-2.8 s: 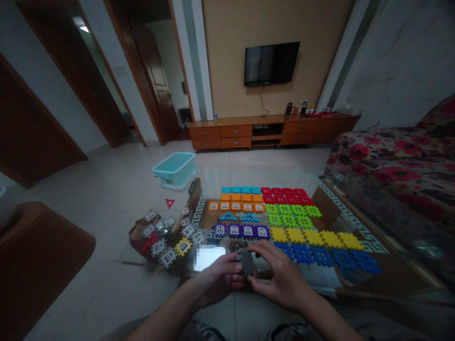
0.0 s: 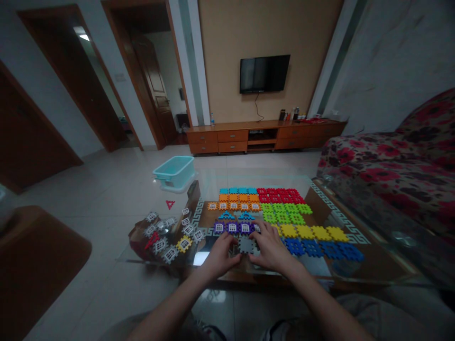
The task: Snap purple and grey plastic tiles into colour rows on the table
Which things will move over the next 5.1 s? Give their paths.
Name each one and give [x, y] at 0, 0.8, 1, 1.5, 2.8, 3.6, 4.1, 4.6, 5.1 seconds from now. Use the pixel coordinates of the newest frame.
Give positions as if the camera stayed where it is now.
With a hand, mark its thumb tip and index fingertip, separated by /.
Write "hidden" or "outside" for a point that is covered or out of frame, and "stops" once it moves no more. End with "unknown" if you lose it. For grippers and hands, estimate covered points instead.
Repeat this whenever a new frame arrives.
right hand: [252, 255]/[251, 240] [262, 261]/[259, 255] [261, 271]/[256, 257] [260, 268]/[254, 256] [259, 268]/[252, 256] [265, 261]/[258, 256] [266, 261]/[256, 247] stops

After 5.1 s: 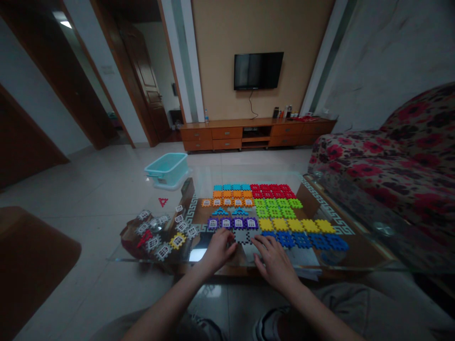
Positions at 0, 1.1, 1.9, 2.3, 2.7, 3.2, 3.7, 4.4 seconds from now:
left hand: [235, 244]/[234, 242] [235, 244]/[234, 242] [235, 244]/[234, 242] [235, 244]/[234, 242] [234, 245]/[234, 242] [235, 245]/[234, 242] [235, 244]/[234, 241] [200, 230]/[200, 219]
right hand: [259, 254]/[251, 240] [260, 254]/[254, 235] [260, 254]/[253, 235] [260, 254]/[253, 236] [259, 254]/[254, 236] [259, 254]/[254, 236] [259, 253]/[253, 236] [251, 273]/[242, 266]

